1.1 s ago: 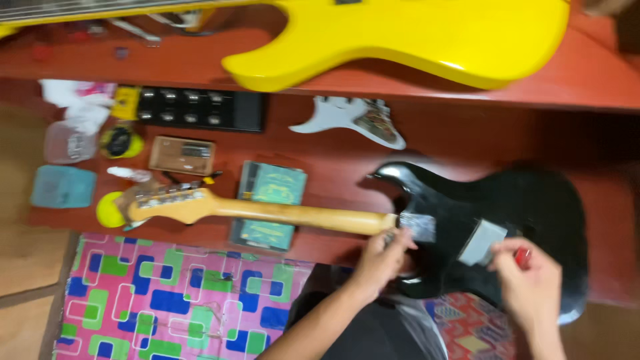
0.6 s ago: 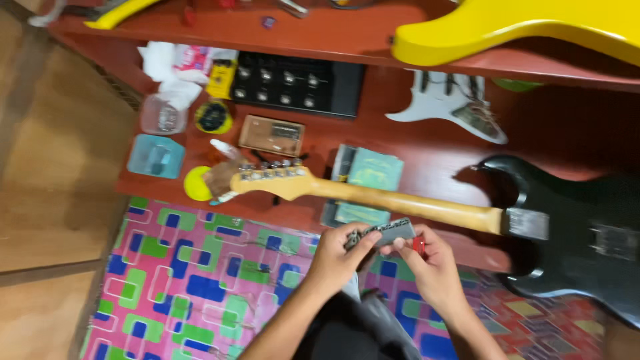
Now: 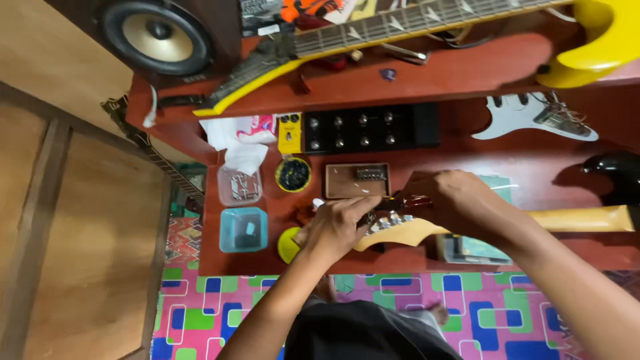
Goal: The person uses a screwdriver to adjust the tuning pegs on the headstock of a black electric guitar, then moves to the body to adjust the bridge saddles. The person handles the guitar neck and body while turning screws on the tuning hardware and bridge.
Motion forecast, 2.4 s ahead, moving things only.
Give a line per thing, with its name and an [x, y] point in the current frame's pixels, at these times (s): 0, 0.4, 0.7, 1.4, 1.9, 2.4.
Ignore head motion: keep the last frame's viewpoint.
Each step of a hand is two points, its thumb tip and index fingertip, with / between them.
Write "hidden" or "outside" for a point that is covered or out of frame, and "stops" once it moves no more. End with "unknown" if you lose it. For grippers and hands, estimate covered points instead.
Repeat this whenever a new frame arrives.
gray metal tremolo block: [388, 204] [367, 187] stops
red-handled screwdriver: [416, 202] [380, 184] [384, 189] [380, 197] hidden hidden
bunch of metal tremolo springs: [365, 219] [266, 225] [223, 241] [216, 226] [220, 206] [222, 187]
left hand: [371, 220]/[381, 202] [275, 215]/[277, 220] [232, 233]/[234, 242] [218, 229]/[228, 221] [248, 197]/[253, 177] [214, 203]/[209, 192]
right hand: [407, 213]/[404, 206] [377, 192]/[383, 185] [389, 193]/[383, 189] [374, 207]/[367, 211] [237, 275]/[236, 250] [244, 263]/[246, 259]

